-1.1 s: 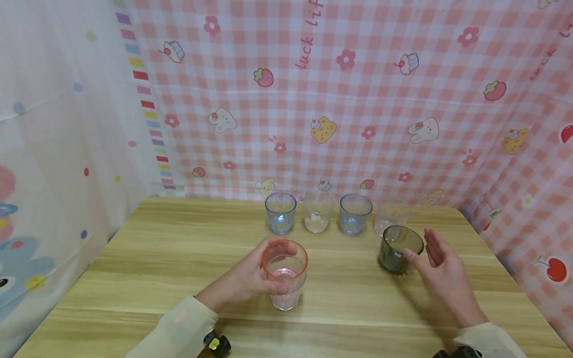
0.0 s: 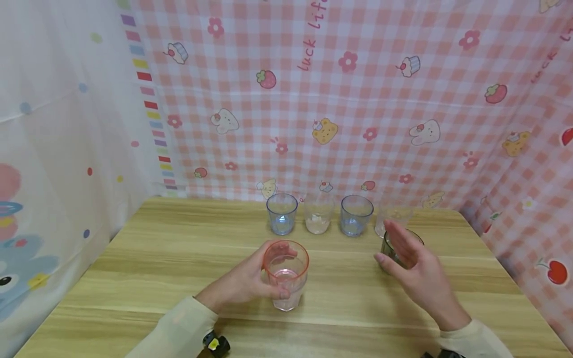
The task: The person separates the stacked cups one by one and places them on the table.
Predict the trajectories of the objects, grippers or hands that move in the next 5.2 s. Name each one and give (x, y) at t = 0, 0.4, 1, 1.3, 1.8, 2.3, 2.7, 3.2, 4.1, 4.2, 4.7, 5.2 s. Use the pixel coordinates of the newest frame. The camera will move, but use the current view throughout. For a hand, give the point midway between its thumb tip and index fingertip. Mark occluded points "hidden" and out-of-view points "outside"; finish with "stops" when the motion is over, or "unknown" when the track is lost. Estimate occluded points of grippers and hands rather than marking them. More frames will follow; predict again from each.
pink translucent cup: (286, 270) (286, 270) (286, 270) (286, 270) (286, 270) (286, 270) (285, 270) (287, 269) (291, 255) (292, 253) (305, 250) (322, 246)
clear plastic cup: (286, 294) (286, 294) (286, 293) (286, 294) (286, 293) (286, 293) (285, 294) (286, 292) (285, 287) (285, 286) stops
right hand: (376, 235) (354, 237) (328, 242) (316, 246) (303, 252) (295, 255) (291, 256) (290, 255) (295, 242) (297, 241) (308, 237) (325, 233)

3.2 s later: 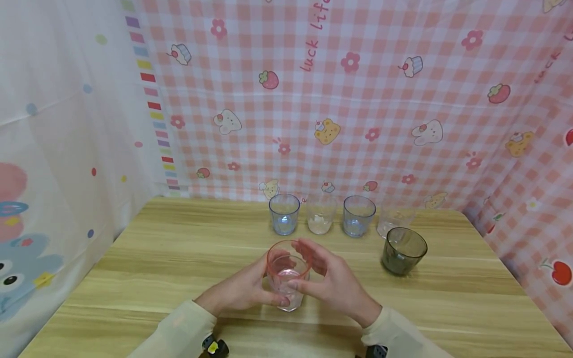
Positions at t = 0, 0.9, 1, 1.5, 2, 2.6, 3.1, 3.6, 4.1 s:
pink translucent cup: (289, 268) (294, 255) (295, 253) (307, 250) (325, 246) (348, 247) (362, 249) stops
right hand: (292, 255) (297, 242) (299, 241) (310, 237) (327, 233) (350, 235) (364, 235) (364, 239) (362, 240)

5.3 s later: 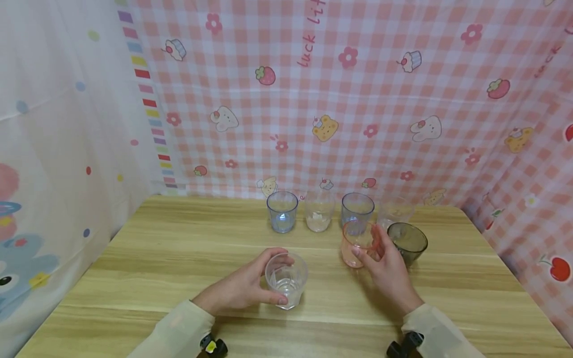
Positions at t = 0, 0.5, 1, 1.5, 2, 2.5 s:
clear plastic cup: (286, 280) (288, 280) (296, 270) (305, 257) (308, 248) (312, 243)
left hand: (287, 269) (289, 268) (296, 257) (304, 245) (308, 235) (312, 232)

